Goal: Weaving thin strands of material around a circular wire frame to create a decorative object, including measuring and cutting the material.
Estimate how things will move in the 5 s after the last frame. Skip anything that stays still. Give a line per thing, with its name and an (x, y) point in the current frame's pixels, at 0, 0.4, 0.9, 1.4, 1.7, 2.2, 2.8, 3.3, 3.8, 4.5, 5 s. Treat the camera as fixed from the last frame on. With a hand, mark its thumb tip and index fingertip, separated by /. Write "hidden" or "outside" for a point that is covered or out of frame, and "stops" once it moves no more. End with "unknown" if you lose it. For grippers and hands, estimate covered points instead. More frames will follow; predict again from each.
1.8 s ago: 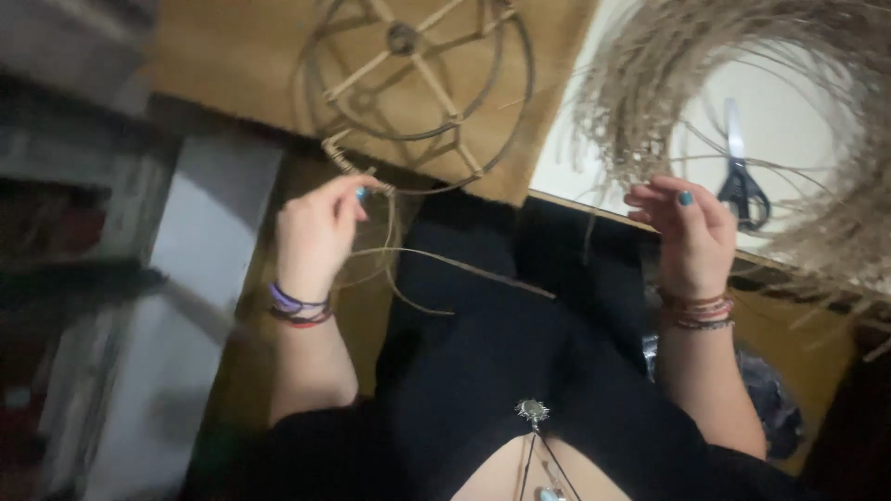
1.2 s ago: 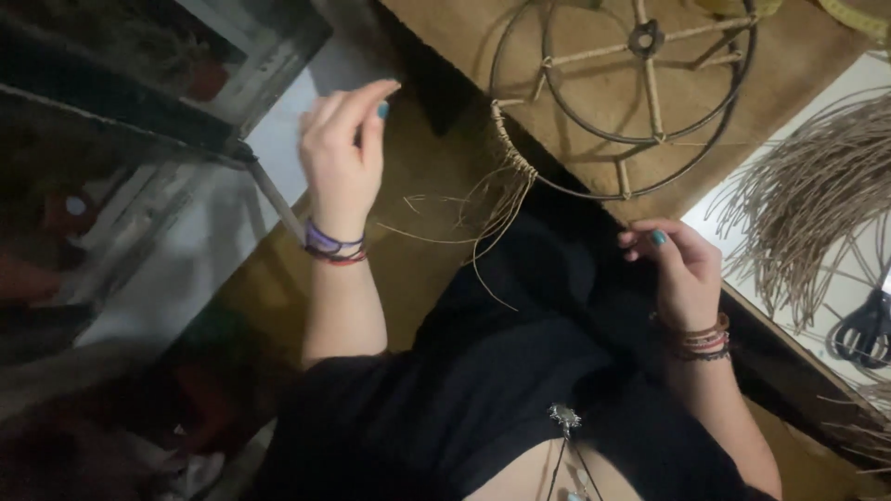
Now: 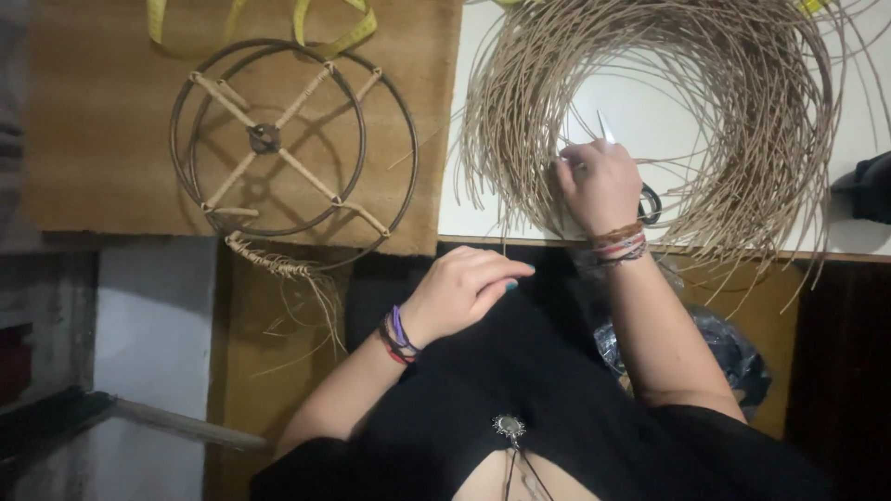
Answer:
thin tan strand: hidden (554, 205) (550, 239) (515, 329) (471, 327) (507, 391) (492, 437) (486, 446) (459, 355) (475, 302) (398, 337)
left hand: (514, 281)/(530, 271) (522, 195)/(542, 168) (441, 128)/(437, 82) (464, 164)/(455, 110) (445, 233)/(459, 197) (441, 314)/(461, 302) (351, 280)/(418, 294) (419, 277)/(462, 251) (284, 223)/(320, 234) (216, 284)/(260, 296) (359, 299)/(334, 268)
right hand: (561, 164)/(565, 160) (577, 211)/(569, 210) (662, 231)/(656, 222) (656, 265)/(638, 276) (618, 262)/(605, 264) (542, 195)/(538, 226) (467, 245)/(463, 280) (440, 276)/(447, 306) (496, 267)/(481, 281) (515, 293)/(516, 300) (346, 247)/(350, 242)

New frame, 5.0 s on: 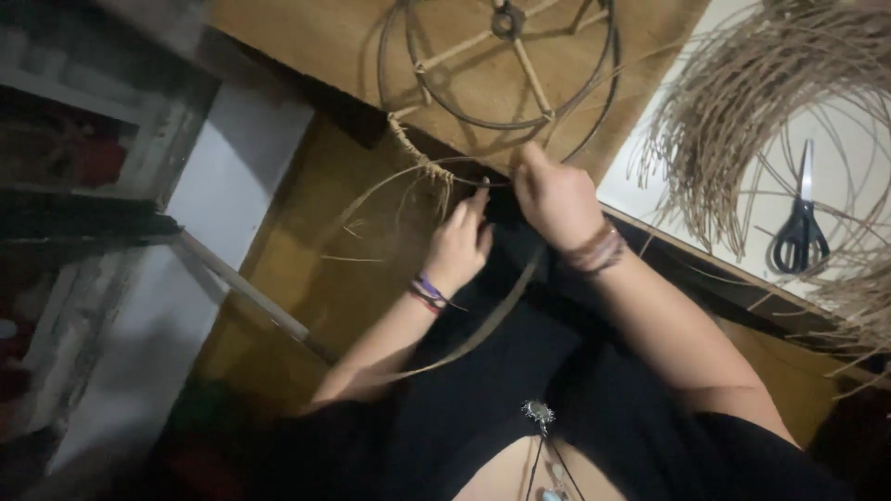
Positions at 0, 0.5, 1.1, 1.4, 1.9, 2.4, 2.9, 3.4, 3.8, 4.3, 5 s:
thin tan strand: (522, 278) (517, 292) (532, 199) (532, 204) (511, 207) (504, 184) (504, 181) (502, 201) (494, 195) (490, 192) (437, 211)
left hand: (489, 229)/(486, 188) (498, 221)/(497, 226) (530, 167)/(530, 173) (523, 197)/(528, 195) (467, 251)/(483, 192) (474, 140)/(479, 141) (469, 113)/(476, 113) (475, 237)/(490, 235) (491, 182)/(512, 201) (497, 189)/(499, 195) (406, 222)/(398, 226)
right hand: (520, 170)/(524, 167) (520, 225)/(526, 189) (539, 206)/(537, 193) (539, 204)/(529, 205) (519, 209)/(507, 212) (521, 209)/(518, 204) (523, 222)/(521, 217) (504, 226)/(499, 238) (519, 216)/(521, 210) (509, 184)/(516, 178) (567, 212)/(561, 202)

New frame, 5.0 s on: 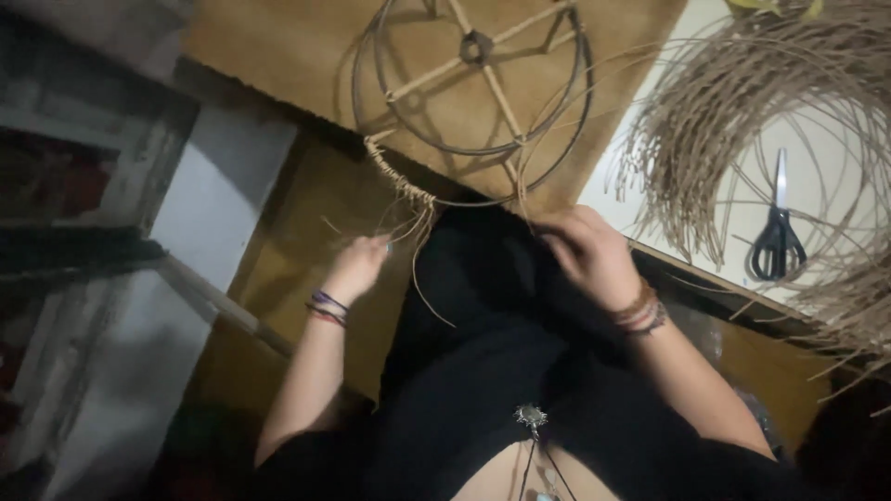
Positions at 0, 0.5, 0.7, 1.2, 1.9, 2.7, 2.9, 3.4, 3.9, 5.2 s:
thin tan strand: (420, 230) (449, 230) (449, 230) (449, 230) (449, 230) (449, 230) (449, 230) hidden hidden hidden
thin tan strand: (550, 104) (570, 101) (567, 111) (580, 179) (548, 269) (687, 327) (653, 288) (552, 252) (529, 261) (475, 228)
left hand: (389, 242)/(382, 246) (502, 257)/(482, 272) (510, 234)/(515, 245) (521, 206)/(550, 194) (381, 114)/(408, 120) (607, 227)/(626, 228) (538, 175)/(566, 181) (421, 131)/(432, 131) (389, 144)/(396, 143) (471, 223)/(463, 191)
right hand: (544, 234)/(537, 224) (572, 117)/(568, 115) (573, 119)/(567, 120) (611, 195)/(599, 191) (762, 280)/(744, 287) (612, 258)/(599, 259) (616, 252)/(598, 251) (609, 293)/(594, 298) (587, 304)/(573, 301) (481, 195)/(482, 196)

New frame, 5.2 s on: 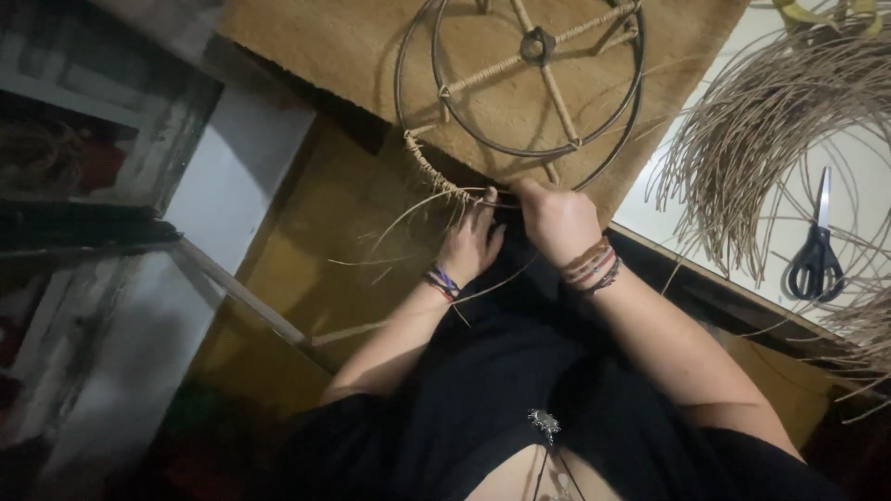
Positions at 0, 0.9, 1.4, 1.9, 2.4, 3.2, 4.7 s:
thin tan strand: (508, 230) (548, 217) (544, 226) (524, 231) (523, 214) (516, 209) (494, 266)
left hand: (505, 224)/(501, 192) (544, 195)/(547, 197) (539, 239)/(549, 217) (506, 307)/(514, 221) (518, 190)/(523, 192) (497, 175)/(504, 179) (473, 203)/(481, 193)
right hand: (520, 197)/(521, 199) (554, 228)/(558, 210) (550, 231)/(539, 232) (537, 237)/(525, 235) (536, 230)/(527, 223) (530, 252)/(517, 245) (522, 206)/(532, 201)

